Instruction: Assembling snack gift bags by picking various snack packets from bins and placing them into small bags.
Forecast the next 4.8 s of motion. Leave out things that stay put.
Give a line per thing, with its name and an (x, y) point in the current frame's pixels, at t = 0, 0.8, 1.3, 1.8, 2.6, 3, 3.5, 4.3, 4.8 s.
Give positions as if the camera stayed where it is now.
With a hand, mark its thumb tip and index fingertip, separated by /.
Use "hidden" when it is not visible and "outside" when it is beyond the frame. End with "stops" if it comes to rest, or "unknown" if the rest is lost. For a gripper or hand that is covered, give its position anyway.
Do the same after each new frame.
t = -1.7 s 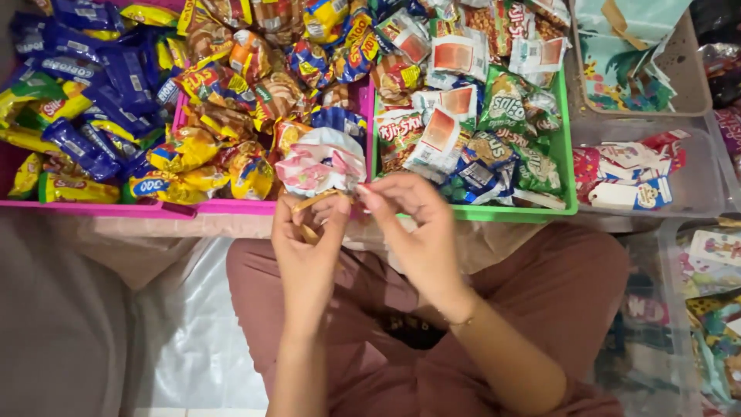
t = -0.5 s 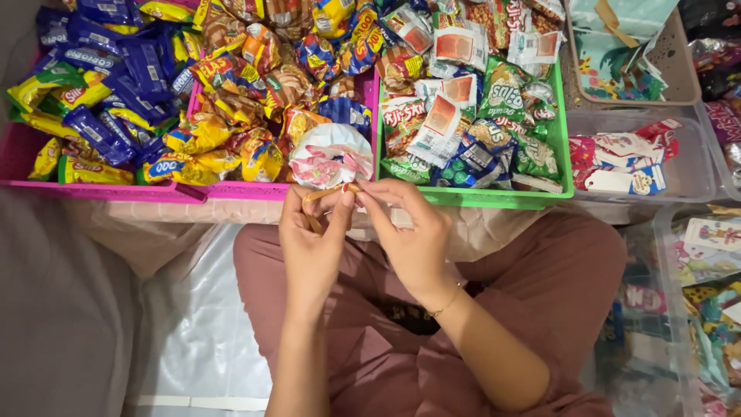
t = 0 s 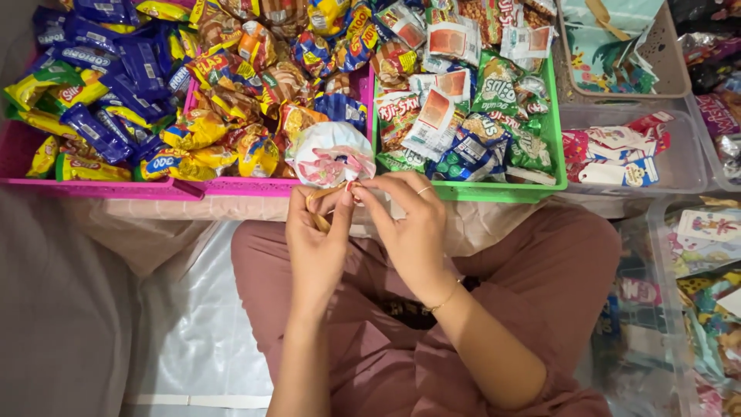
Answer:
white and pink gift bag with gold ribbon and tag: (332, 156) (334, 164) (347, 165) (337, 162) (340, 159) (341, 161) (342, 167) (336, 168) (337, 165)
left hand: (346, 194)/(330, 200) (349, 201)/(329, 210) (324, 198)/(341, 224) (331, 204)/(336, 207) (353, 200)/(360, 190) (354, 205)/(333, 171) (359, 211)/(359, 218) (343, 211)/(344, 220) (345, 204)/(339, 209)
right hand: (357, 191)/(362, 187) (389, 201)/(386, 183) (394, 195)/(384, 204) (373, 185)/(361, 180) (361, 190)/(360, 177) (369, 206)/(348, 204) (363, 199)/(363, 185) (360, 211)/(360, 209) (359, 204)/(358, 191)

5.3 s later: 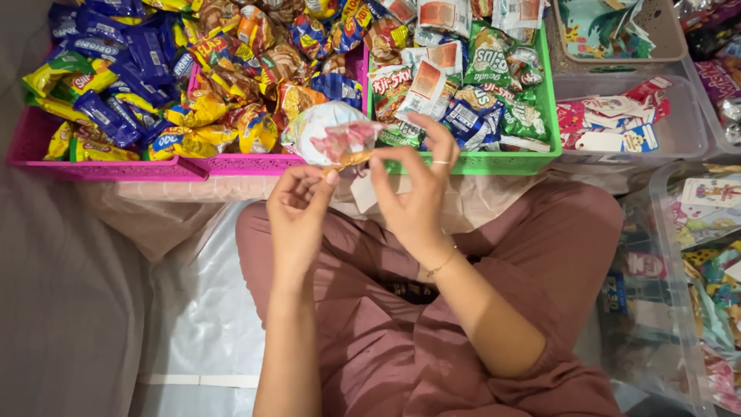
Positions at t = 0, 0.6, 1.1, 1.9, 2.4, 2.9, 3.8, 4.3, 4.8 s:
white and pink gift bag with gold ribbon and tag: (331, 136) (326, 140) (400, 205) outside outside outside outside stops
mint giraffe-print gift bag: (603, 30) (603, 30) (603, 30) (603, 30) (603, 30) (603, 30) (603, 30) (620, 10) (678, 19)
left hand: (335, 174)/(325, 175) (326, 169)/(315, 164) (366, 212)/(353, 215) (421, 196)/(415, 167) (416, 197)/(412, 168) (426, 209)/(423, 178) (427, 211)/(423, 188) (507, 187)/(505, 165) (704, 25)/(688, 41)
right hand: (372, 156)/(374, 161) (368, 162)/(366, 162) (417, 234)/(472, 178) outside (715, 269)/outside (691, 252)/outside outside outside (713, 66)/(730, 30)

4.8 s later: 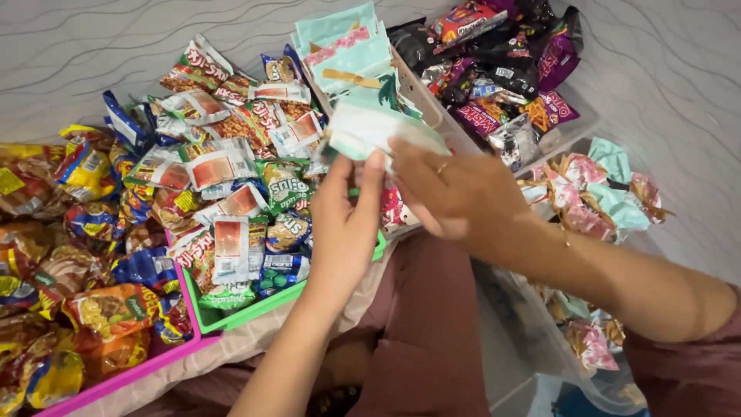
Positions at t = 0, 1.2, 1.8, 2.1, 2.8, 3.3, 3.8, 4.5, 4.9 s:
mint giraffe-print gift bag: (380, 133) (413, 131) (418, 141) (415, 133) (409, 84) (413, 110) (384, 142) (275, 165) (338, 204)
red snack packet: (467, 23) (467, 23) (467, 23) outside (460, 120) (440, 128) (384, 149) hidden hidden
left hand: (378, 162)/(385, 162) (389, 157)/(400, 128) (400, 136)/(406, 111) (395, 139)/(403, 107) (392, 125)/(410, 94) (384, 156)/(386, 84) (356, 184)/(348, 111) (369, 265)/(368, 188) (313, 256)/(293, 185)
right hand: (408, 181)/(399, 159) (431, 181)/(446, 141) (461, 17)/outside (476, 22)/outside (439, 156)/(493, 143) (422, 160)/(464, 157) (426, 217)/(386, 163) (392, 281)/(373, 236) (367, 271)/(326, 227)

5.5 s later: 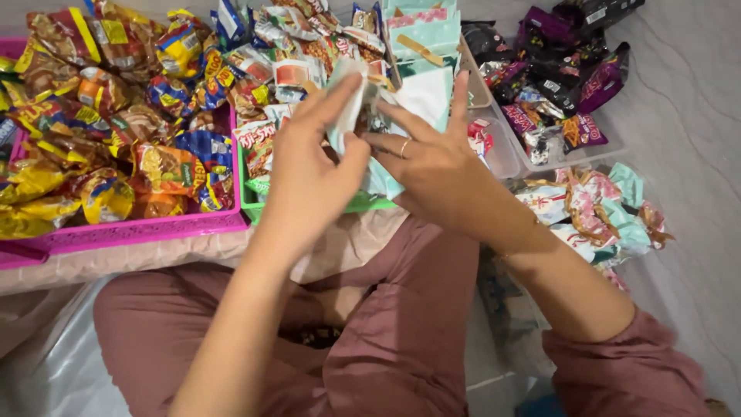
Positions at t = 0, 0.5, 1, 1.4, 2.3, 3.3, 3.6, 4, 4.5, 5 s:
mint giraffe-print gift bag: (388, 122) (255, 59) (210, 121) (215, 135) (185, 159) (3, 146) (15, 137) (12, 140) (24, 149) (10, 156)
blue and green snack packet: (333, 184) (333, 184) (329, 171) (272, 72) (206, 168) (47, 157) (52, 152) (51, 157) hidden hidden
blue and yellow snack packet: (217, 190) (217, 190) (217, 190) (217, 190) (217, 190) (217, 190) (204, 199) (165, 106) (48, 136) (27, 158)
left hand: (351, 144)/(361, 78) (210, 86)/outside (175, 136)/(162, 76) (191, 160)/(175, 97) (169, 206)/(152, 137) outside outside (3, 199)/outside (35, 204)/outside (31, 213)/outside
right hand: (404, 170)/(373, 152) (298, 97)/(272, 74) (336, 176)/(339, 162) (276, 94)/(299, 54) (231, 226)/(214, 203) (189, 154)/(163, 156) (232, 197)/(204, 182) (166, 137)/(160, 109) (59, 133)/(63, 100) (67, 189)/(24, 129)

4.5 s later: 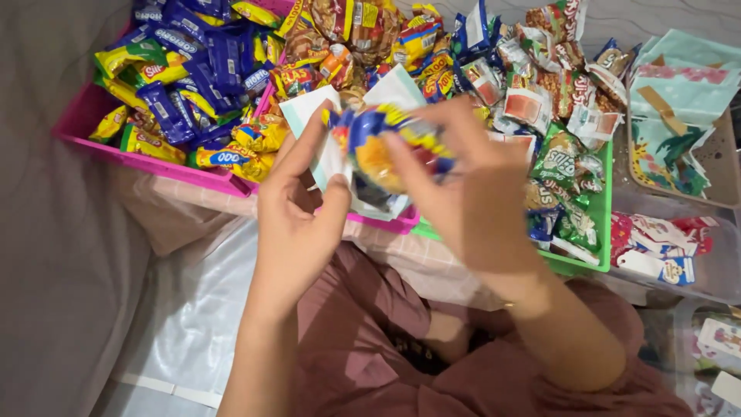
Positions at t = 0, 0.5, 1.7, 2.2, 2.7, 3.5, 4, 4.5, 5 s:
mint giraffe-print gift bag: (353, 141) (350, 148) (365, 182) (377, 197) (276, 170) outside (8, 247) (125, 221) (388, 212)
blue and yellow snack packet: (391, 145) (362, 155) (375, 174) (382, 186) (289, 169) outside (11, 261) hidden hidden
yellow and green Siip packet: (153, 145) (153, 145) (153, 145) (153, 145) (153, 145) (132, 141) (94, 89) (185, 220) (379, 235)
left hand: (337, 189)/(331, 112) (339, 200)/(332, 119) (360, 228)/(338, 164) (380, 247)/(359, 185) (267, 209)/(218, 133) outside outside (117, 269)/(61, 165) (361, 246)/(367, 142)
right hand: (390, 139)/(416, 115) (368, 187)/(365, 126) (395, 208)/(372, 186) (394, 206)/(384, 187) (320, 177)/(303, 159) (142, 142)/(93, 123) (94, 111)/(80, 63) (180, 259)/(177, 230) (380, 312)/(375, 213)

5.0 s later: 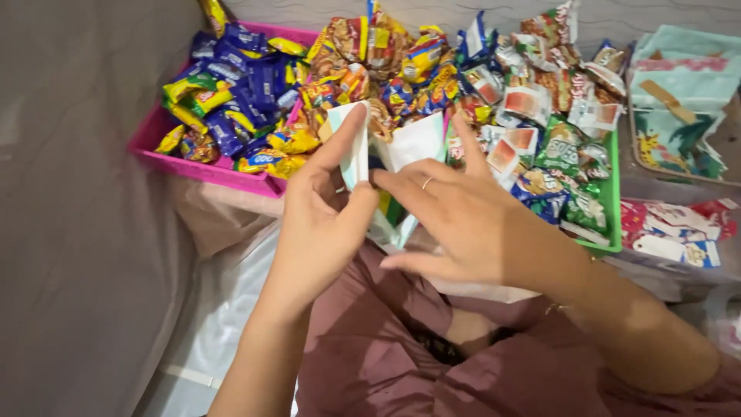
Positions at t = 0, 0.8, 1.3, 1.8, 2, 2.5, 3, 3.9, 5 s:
mint giraffe-print gift bag: (388, 171) (383, 145) (390, 149) (393, 148) (398, 147) (416, 143) (414, 135) (447, 150) (428, 191)
yellow and green Siip packet: (387, 204) (388, 159) (394, 164) (387, 165) (402, 159) (424, 157) (431, 158) (446, 160) hidden
left hand: (365, 197)/(367, 115) (369, 176)/(354, 120) (390, 188)/(365, 127) (398, 198)/(374, 142) (412, 191)/(386, 137) (394, 166)/(402, 149) (402, 122)/(402, 120) (432, 172)/(466, 177) (432, 217)/(455, 222)
right hand: (387, 261)/(378, 177) (424, 170)/(372, 128) (437, 188)/(423, 177) (427, 177)/(406, 169) (441, 168)/(424, 164) (470, 164)/(449, 169) (466, 145)/(458, 132) (445, 222)/(450, 218) (463, 296)/(462, 289)

